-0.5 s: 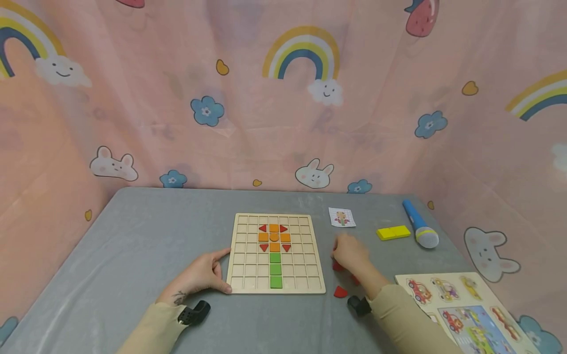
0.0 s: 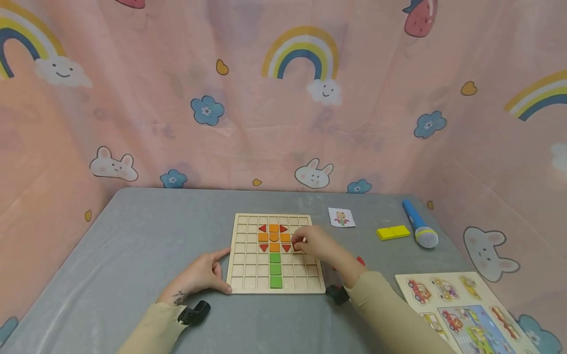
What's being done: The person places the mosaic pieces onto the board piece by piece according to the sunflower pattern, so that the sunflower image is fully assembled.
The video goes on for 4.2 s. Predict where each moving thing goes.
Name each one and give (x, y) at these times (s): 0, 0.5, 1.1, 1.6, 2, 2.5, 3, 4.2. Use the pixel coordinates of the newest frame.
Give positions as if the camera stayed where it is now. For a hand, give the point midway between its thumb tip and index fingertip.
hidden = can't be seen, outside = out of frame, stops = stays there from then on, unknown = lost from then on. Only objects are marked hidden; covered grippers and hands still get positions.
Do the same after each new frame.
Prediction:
red quarter-circle mosaic tile: (295, 246) (285, 258) stops
red quarter-circle mosaic tile: (361, 261) (361, 261) (361, 261) (361, 261) (351, 256) (339, 250) (329, 244) (298, 258)
right hand: (301, 246) (292, 258) (294, 255) (293, 259) (314, 243) (363, 258) (337, 247) (332, 252)

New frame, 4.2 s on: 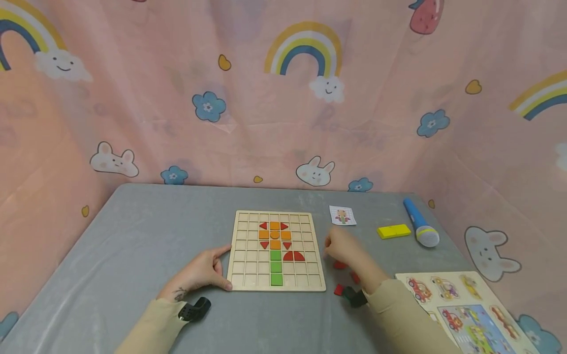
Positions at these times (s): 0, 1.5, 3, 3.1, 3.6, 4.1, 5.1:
red quarter-circle mosaic tile: (339, 265) (286, 266) stops
red quarter-circle mosaic tile: (355, 278) (355, 278) (351, 274) (346, 269) (287, 240) (263, 248) (263, 256)
right hand: (333, 250) (296, 264) (360, 272) (354, 266) (296, 239) (269, 248) (280, 249)

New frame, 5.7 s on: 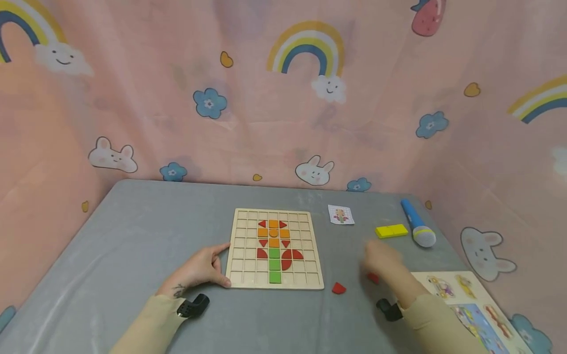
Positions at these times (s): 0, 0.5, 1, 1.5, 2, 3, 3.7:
red quarter-circle mosaic tile: (373, 278) (326, 258) (282, 239) (250, 249) stops
right hand: (373, 262) (374, 271) (289, 244) (258, 253) (260, 252) (344, 286) unknown

